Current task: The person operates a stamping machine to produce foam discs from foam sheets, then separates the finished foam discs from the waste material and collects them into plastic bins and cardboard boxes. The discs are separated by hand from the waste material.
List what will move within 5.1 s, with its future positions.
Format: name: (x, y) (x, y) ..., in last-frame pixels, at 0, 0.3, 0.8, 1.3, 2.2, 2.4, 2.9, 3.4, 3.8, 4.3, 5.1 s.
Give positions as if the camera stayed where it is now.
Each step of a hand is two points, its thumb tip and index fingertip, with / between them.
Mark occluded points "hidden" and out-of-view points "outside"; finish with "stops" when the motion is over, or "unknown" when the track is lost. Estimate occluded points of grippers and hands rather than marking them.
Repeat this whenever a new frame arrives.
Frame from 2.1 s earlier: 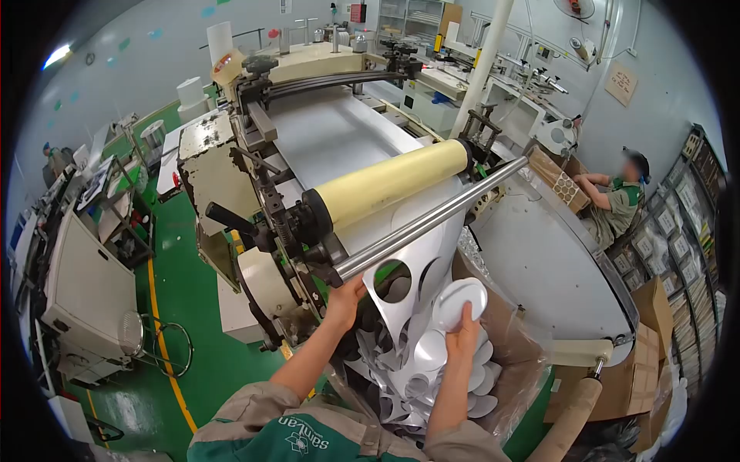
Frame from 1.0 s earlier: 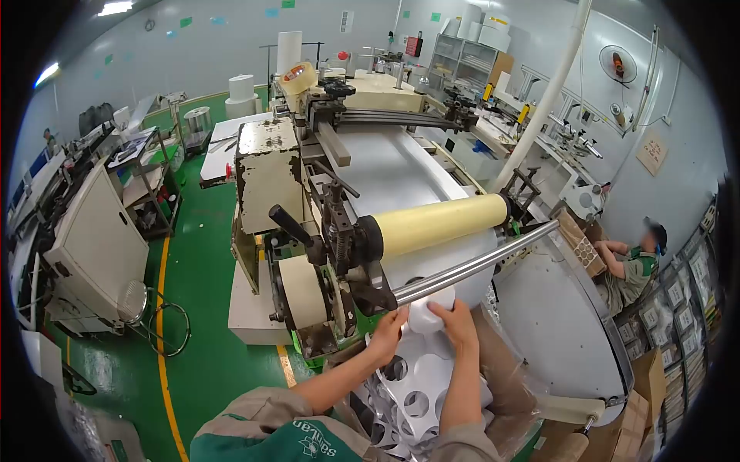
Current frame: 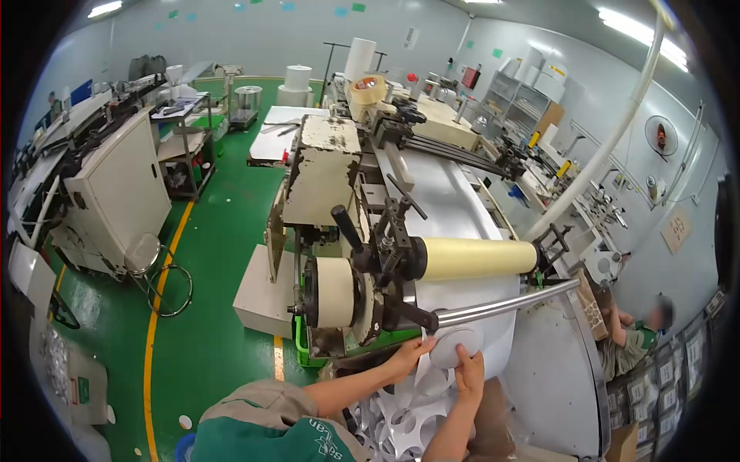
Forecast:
stack of white discs: (456, 346) (499, 345) (454, 349) (471, 322) (476, 333) (458, 333) (498, 342) (453, 342) (465, 396) outside (477, 392)
long silvery-white die-cut sheet: (474, 323) (460, 332) (475, 329) (455, 346) (451, 346) (457, 354) (464, 330) (471, 317) (468, 331) (468, 338) (476, 336)
left hand: (433, 339)/(440, 346) (428, 293)/(423, 305) (435, 343)/(443, 345) (430, 293)/(440, 297) (415, 304)/(427, 307) (430, 318)/(435, 317) (424, 299)/(430, 300) (430, 334)/(440, 336) (433, 324)/(438, 321) (424, 343)/(424, 339) (435, 331)/(435, 326)
right hand: (462, 346)/(462, 336) (508, 352)/(508, 341) (458, 349)/(457, 339) (476, 325)/(482, 312) (479, 331)/(484, 320) (463, 331)/(464, 320) (508, 345)/(507, 334) (459, 339)/(457, 330) (461, 391)/(457, 387) outside (488, 392)/(489, 386)

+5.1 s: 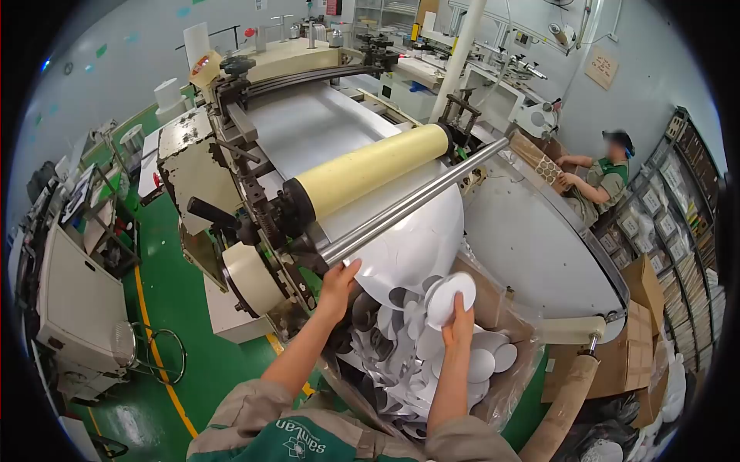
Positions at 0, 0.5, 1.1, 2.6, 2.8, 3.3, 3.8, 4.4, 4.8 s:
stack of white discs: (450, 299) (437, 275) (417, 265) (384, 263) (437, 278) (389, 235) (452, 274) (416, 265) (407, 230)
long silvery-white die-cut sheet: (410, 245) (416, 237) (418, 230) (404, 228) (396, 239) (421, 225) (408, 235) (425, 231) (420, 238)
left hand: (361, 262)/(363, 255) (368, 274)/(370, 278) (366, 271)/(369, 270) (356, 268)/(364, 266) (349, 259)/(355, 253) (353, 248)/(362, 242) (337, 242)/(347, 236) (362, 264)/(370, 264) (321, 215)/(332, 217)
right hand: (460, 295)/(460, 287) (443, 277)/(443, 270) (421, 266)/(420, 258) (388, 263)/(386, 254) (441, 280)/(436, 272) (390, 245)/(390, 234) (458, 278)/(453, 269) (422, 265)/(414, 259) (405, 235)/(409, 220)

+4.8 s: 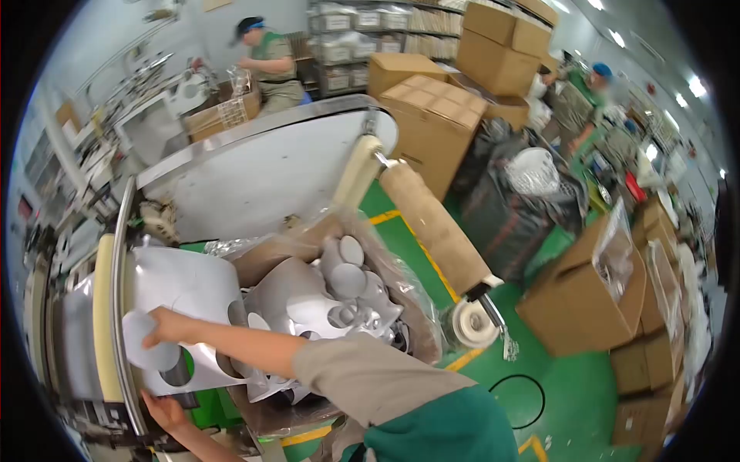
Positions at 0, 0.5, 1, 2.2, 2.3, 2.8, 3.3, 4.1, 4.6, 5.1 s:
stack of white discs: (148, 340) (184, 333) (163, 356) (255, 325) (212, 340) (252, 320) (209, 339) (224, 305) (175, 363) (175, 322)
long silvery-white die-cut sheet: (183, 306) (211, 301) (186, 311) (180, 328) (170, 325) (174, 337) (156, 335) (169, 336) (164, 309) (182, 287)
left hand: (140, 388)/(145, 377) (159, 387)/(155, 375) (181, 381)/(179, 373) (181, 383)/(180, 377) (179, 383)/(180, 377) (171, 385)/(171, 378) (173, 386)/(173, 376) (155, 386)/(154, 376) (172, 388)/(176, 377) (168, 352)/(171, 336)
right hand: (148, 347)/(144, 330) (181, 332)/(177, 322) (168, 359)/(163, 340) (251, 322)/(245, 312) (211, 339)/(205, 328) (252, 323)/(246, 316) (210, 336)/(204, 332) (228, 307)/(222, 304) (180, 364)/(183, 345) (178, 336)/(178, 315)

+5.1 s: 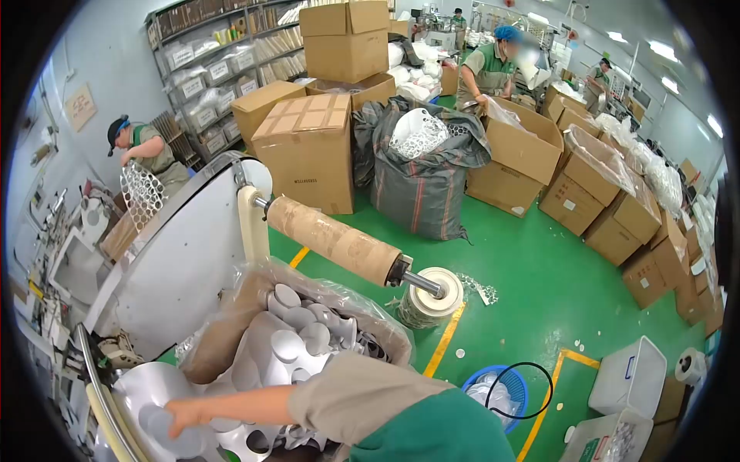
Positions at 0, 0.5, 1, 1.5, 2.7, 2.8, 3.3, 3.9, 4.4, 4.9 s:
stack of white discs: (169, 429) (182, 427) (213, 389) (196, 460) (174, 453) (182, 460) (177, 408) (196, 432) (173, 461) (190, 460)
long silvery-white die-cut sheet: (162, 398) (160, 393) (171, 438) (166, 426) (206, 455) (209, 450) (186, 457) (167, 448) (152, 439) (159, 436)
left hand: (184, 458)/(179, 443) (191, 444)/(189, 430) (220, 461)/(210, 452) outside outside outside outside outside outside outside
right hand: (176, 438)/(170, 422) (195, 452)/(182, 442) (217, 388)/(214, 390) (192, 460)/(191, 453) (174, 455)/(168, 445) (179, 461)/(173, 452) (176, 408)/(172, 403) (196, 429)/(193, 429) (169, 461)/(164, 452) outside/(178, 458)

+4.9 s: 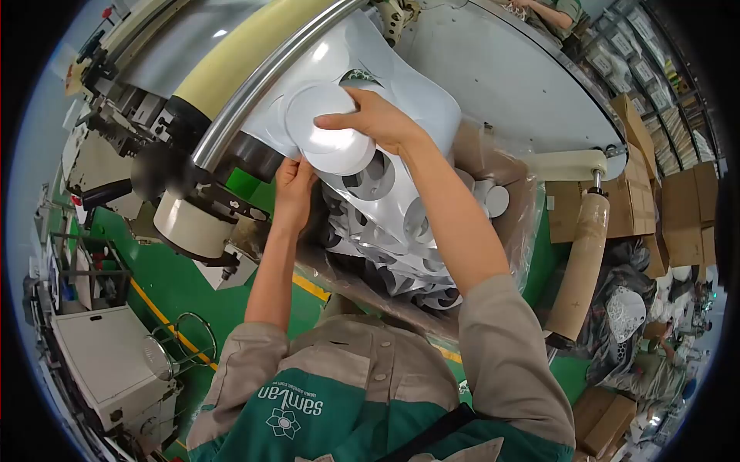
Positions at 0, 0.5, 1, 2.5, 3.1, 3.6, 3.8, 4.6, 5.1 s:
stack of white discs: (330, 129) (399, 179) (328, 139) (381, 130) (339, 134) (357, 156) (371, 174) (332, 418) hidden
long silvery-white die-cut sheet: (341, 75) (350, 106) (342, 87) (331, 97) (375, 91) (387, 96) (401, 126) (379, 176) (366, 207)
clear plastic bag: hidden hidden hidden hidden (369, 401) (369, 401) (369, 401) (366, 405) (369, 422)
left hand: (306, 153)/(316, 144) (366, 210)/(364, 174) (293, 144)/(303, 138) (252, 134)/(268, 122) (279, 130)/(296, 117) (305, 136)/(321, 126) (322, 159)/(338, 147) (344, 411)/(346, 405) (365, 418)/(371, 415)
right hand: (321, 123)/(319, 107) (412, 172)/(404, 158) (332, 127)/(335, 124) (390, 126)/(381, 120) (336, 139)/(337, 118) (344, 161)/(365, 126) (374, 175)/(395, 159) (334, 417)/(342, 420) (339, 408)/(339, 409)

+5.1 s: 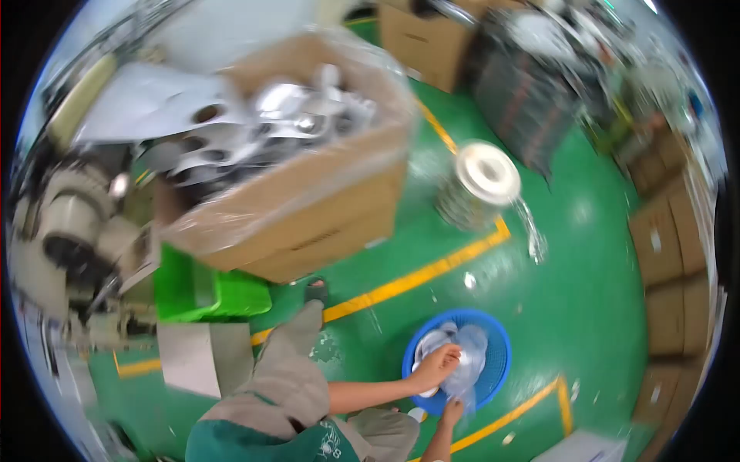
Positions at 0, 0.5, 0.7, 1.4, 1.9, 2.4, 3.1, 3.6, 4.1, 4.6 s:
long silvery-white die-cut sheet: (156, 104) (122, 102) (146, 109) (119, 88) (120, 71) (125, 68) (129, 79) (121, 71) (123, 58) (107, 67)
small stack of white discs: hidden hidden hidden (198, 75) (227, 60) (250, 100) (226, 64) (275, 98) (261, 86) (226, 70)
clear plastic bag: (462, 358) (324, 328) (324, 328) hidden hidden hidden hidden hidden hidden hidden
left hand: (457, 362)/(460, 351) (160, 127)/(159, 147) (193, 128)/(199, 134) (206, 80)/(199, 93) (159, 101)/(161, 107) (144, 107)/(146, 115) (180, 121)/(179, 127) (160, 103)/(160, 111) (142, 96)/(145, 104) (111, 111)/(114, 119)
right hand: (448, 397)/(451, 399) (288, 411)/(288, 400) (189, 93)/(199, 94) (199, 68)/(203, 71) (227, 57)/(228, 63) (250, 101)/(252, 104) (231, 58)/(231, 61) (272, 96)/(276, 99) (259, 81)/(263, 84) (219, 69)/(219, 71)

